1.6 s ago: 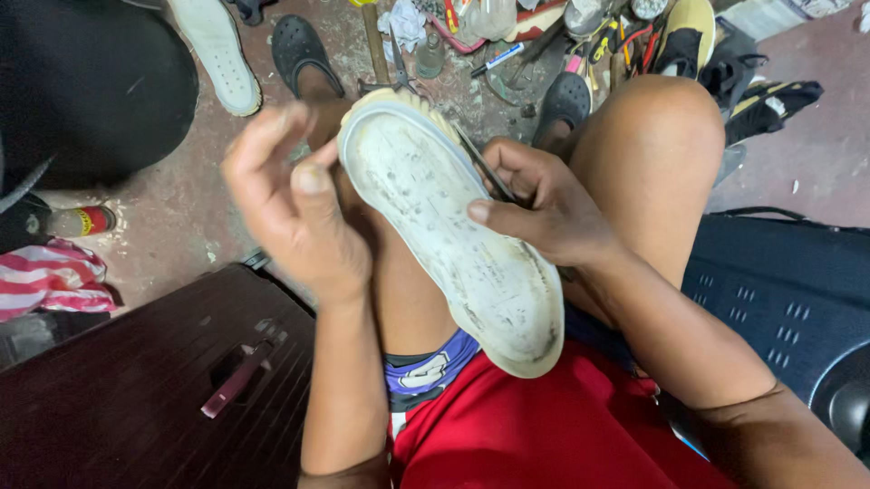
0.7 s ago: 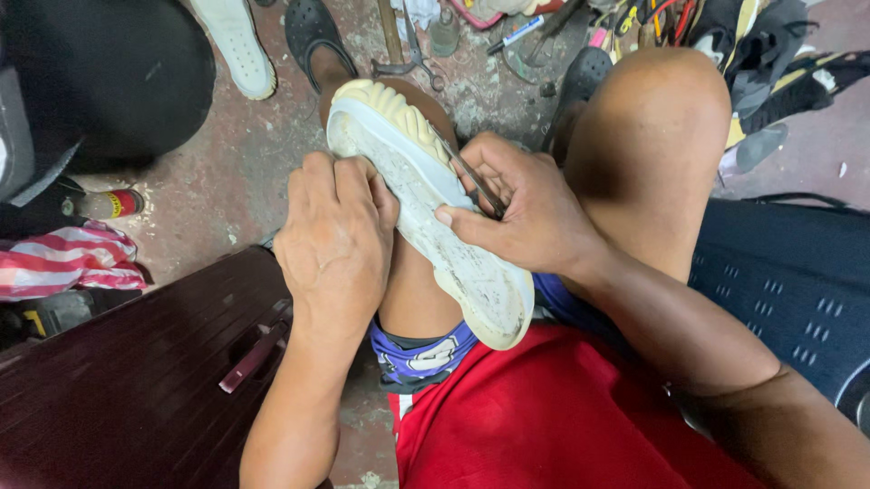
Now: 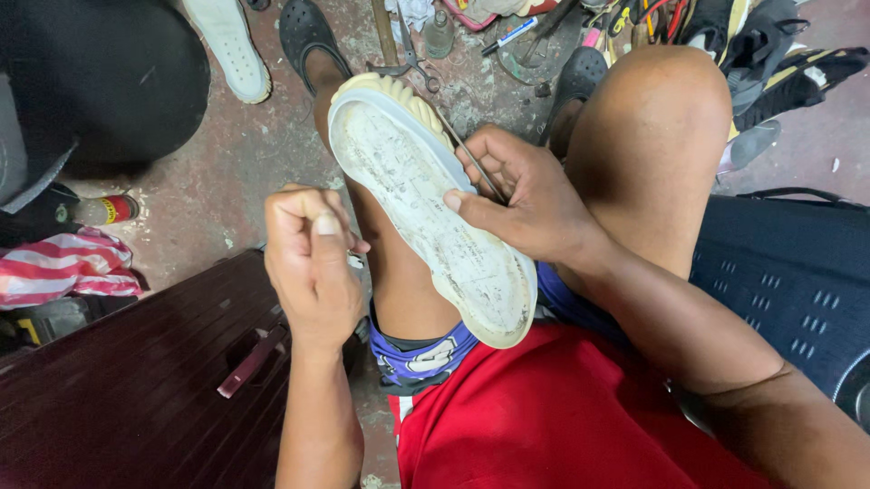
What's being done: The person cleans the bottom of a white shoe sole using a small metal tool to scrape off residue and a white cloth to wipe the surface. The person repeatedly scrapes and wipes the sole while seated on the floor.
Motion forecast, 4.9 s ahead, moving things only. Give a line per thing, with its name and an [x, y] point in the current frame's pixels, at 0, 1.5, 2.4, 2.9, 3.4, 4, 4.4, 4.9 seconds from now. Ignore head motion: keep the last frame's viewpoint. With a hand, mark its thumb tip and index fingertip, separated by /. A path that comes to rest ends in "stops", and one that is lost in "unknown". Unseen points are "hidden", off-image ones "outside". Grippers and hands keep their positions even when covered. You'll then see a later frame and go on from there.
white shoe sole: [432, 211] [426, 214] [483, 184] [498, 153] [469, 163] [478, 133] [494, 135] [486, 135]
metal scissors used as a scraper: [472, 159] [469, 171] [530, 96] [703, 129] outside [666, 72] [630, 102] [642, 107]
left hand: [328, 209]/[333, 215] [326, 205]/[323, 222] [429, 231]/[416, 189] [482, 216]/[478, 179] [467, 188]/[475, 188] [494, 147]/[486, 156] [480, 108]/[481, 124] [492, 128]/[495, 134]
right hand: [448, 203]/[453, 176] [446, 209]/[455, 183] [523, 147]/[496, 124] [764, 92]/[686, 82] outside [660, 78]/[672, 77] [626, 106]/[641, 95] [628, 110]/[646, 96]

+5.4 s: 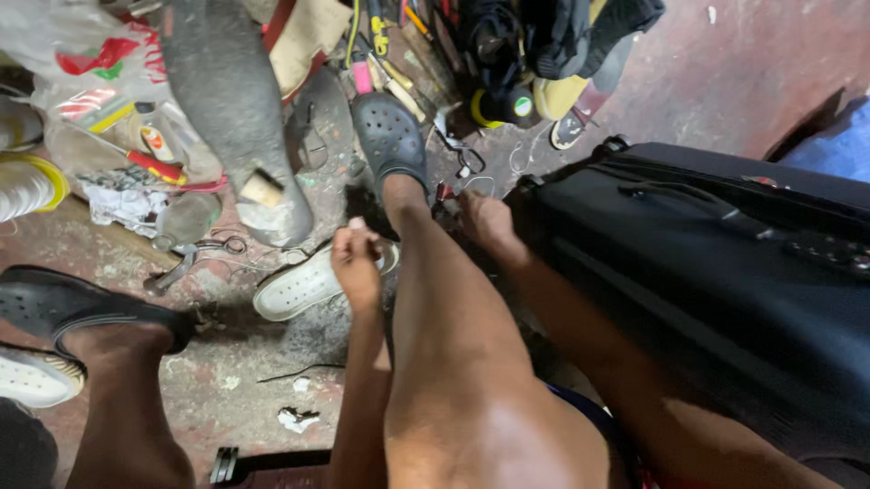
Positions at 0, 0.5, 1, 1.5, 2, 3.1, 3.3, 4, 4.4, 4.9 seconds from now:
small white cloth: [453, 206] [378, 186] [399, 183] [381, 197] [377, 198] [386, 200] [366, 196] hidden hidden hidden
clear glass bottle: [189, 217] [189, 217] [189, 217] [189, 217] [189, 217] [202, 237] [289, 245] [336, 275] [331, 278] [293, 257]
left hand: [358, 223]/[367, 235] [373, 191]/[377, 180] [401, 199]/[393, 186] [391, 207]/[385, 195] [382, 203]/[374, 204] [229, 226]/[172, 221] [313, 242]/[265, 228] [364, 278]/[332, 250] [363, 274]/[334, 256] [330, 257]/[292, 231]
right hand: [456, 211]/[463, 197] [379, 193]/[382, 186] [400, 177]/[394, 182] [383, 197]/[383, 196] [379, 193]/[375, 199] [382, 188]/[377, 186] [366, 192]/[360, 189] [345, 218]/[334, 210] [341, 218]/[328, 211] [334, 217]/[313, 199]

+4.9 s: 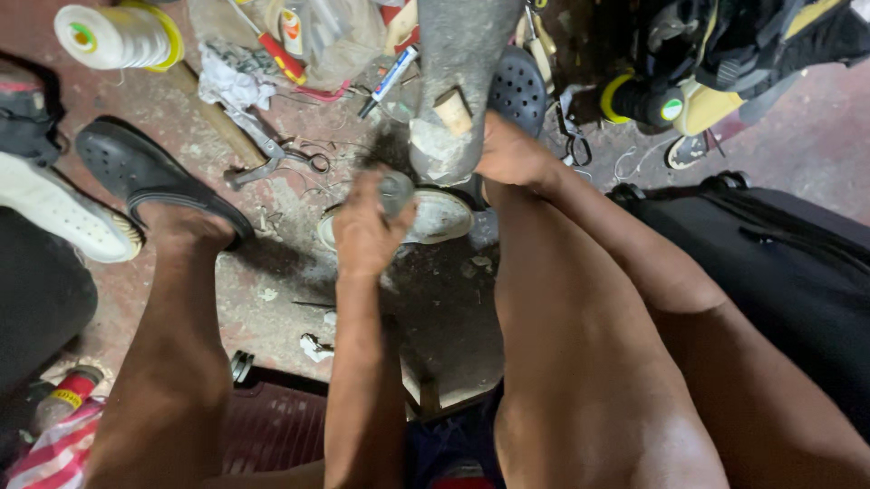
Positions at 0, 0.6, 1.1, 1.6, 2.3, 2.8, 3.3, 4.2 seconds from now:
white shoe sole: [415, 219] [415, 219] [383, 229] [449, 328] hidden hidden hidden hidden
small white cloth: hidden [479, 125] [538, 119] [719, 131] outside hidden hidden hidden
clear glass bottle: [393, 194] [289, 134] [273, 107] stops
left hand: [416, 204]/[385, 168] [323, 145]/[256, 114] [427, 214]/[416, 197] [401, 225]/[388, 187] outside outside/[40, 452] outside/[57, 462] outside/[70, 483]
right hand: [440, 164]/[423, 139] [479, 120]/[471, 109] [550, 127]/[543, 116] [743, 141]/[744, 115] outside outside outside outside

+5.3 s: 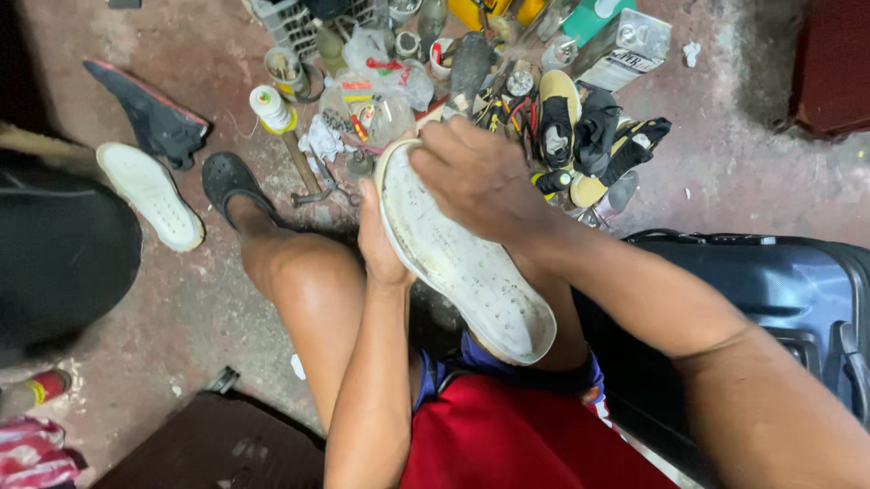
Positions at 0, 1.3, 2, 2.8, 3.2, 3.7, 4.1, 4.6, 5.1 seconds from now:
white shoe sole: [462, 251] [474, 242] [464, 244] [418, 219] [334, 246] [339, 249] [379, 225] [404, 148] [421, 202]
metal scissors used as a scraper: [568, 170] [568, 170] [568, 170] [568, 170] [568, 170] [563, 171] [548, 158] [582, 139] [560, 173]
small white cloth: hidden hidden hidden [531, 156] [535, 211] hidden hidden hidden hidden
left hand: [360, 182]/[407, 143] [372, 169]/[418, 141] [369, 163]/[416, 128] [299, 169]/[366, 125] [230, 194]/[272, 153] [247, 187]/[269, 166] [272, 164]/[308, 141] [288, 158]/[334, 92] [279, 212]/[310, 149]
right hand: [423, 175]/[425, 168] [446, 166]/[457, 164] [444, 177]/[435, 165] [560, 168]/[566, 158] [534, 212]/[540, 220] [539, 203]/[549, 190] [527, 194]/[538, 194] [555, 186]/[555, 177] [555, 192]/[554, 165]

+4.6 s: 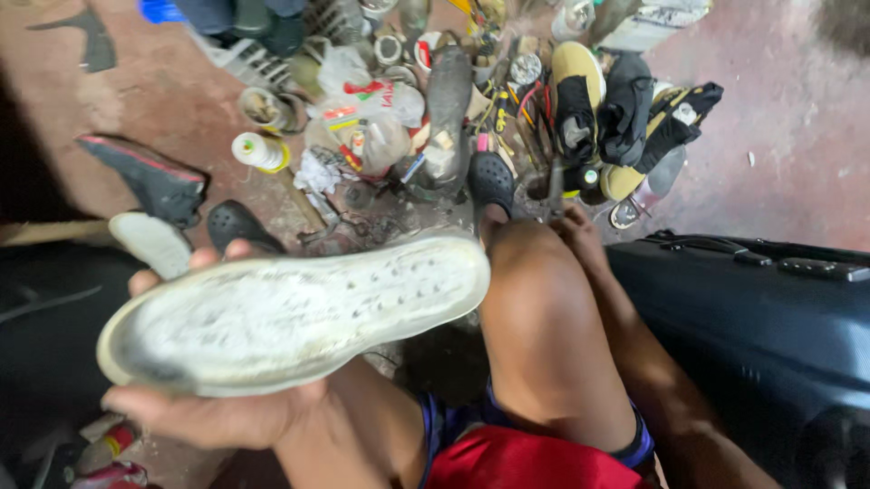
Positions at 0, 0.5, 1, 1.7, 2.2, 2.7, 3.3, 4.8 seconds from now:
white shoe sole: [292, 312] [299, 415] [282, 420] [287, 414] [292, 416] [299, 416] [302, 420] [294, 426]
metal scissors used as a scraper: [556, 193] [461, 355] [255, 385] [271, 388] [266, 405] [266, 388] [269, 398] [255, 403]
left hand: [115, 403]/[162, 297] [107, 488]/[147, 378] [116, 469]/[145, 374] [133, 467]/[162, 375] [131, 470]/[163, 376] [134, 477]/[173, 380] [136, 488]/[172, 380] outside/[168, 381]
right hand: [551, 214]/[550, 203] [470, 390]/[466, 344] [281, 425]/[267, 429] [286, 424]/[281, 427] [291, 431]/[286, 438] [303, 424]/[289, 422] [281, 432]/[285, 423] [274, 438]/[257, 437]

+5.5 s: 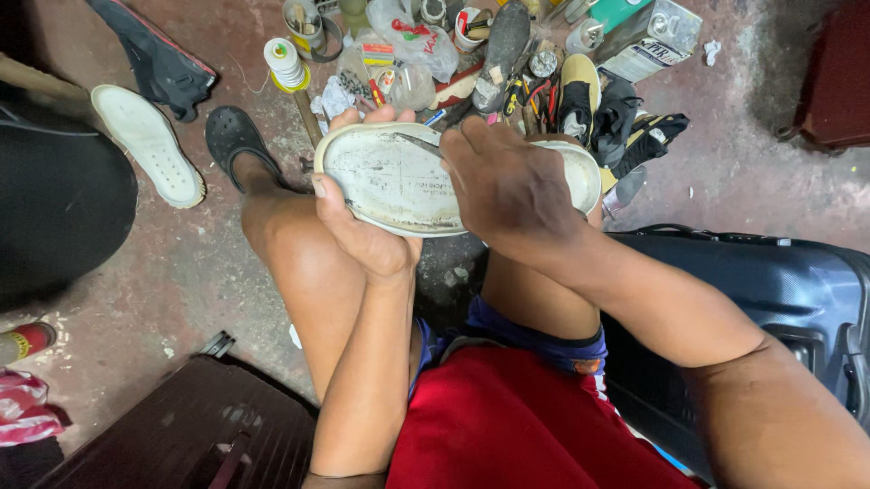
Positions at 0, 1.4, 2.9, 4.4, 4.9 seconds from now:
white shoe sole: [449, 179] [452, 183] [451, 187] [494, 161] [503, 176]
metal scissors used as a scraper: [431, 147] [433, 153] [414, 168] outside outside
left hand: [313, 180]/[351, 114] [317, 186]/[355, 118] [305, 184]/[361, 117] [363, 111]/[416, 86] [370, 118]/[429, 89]
right hand: [449, 167]/[453, 152] [450, 176]/[452, 161] [434, 191]/[437, 182] outside outside

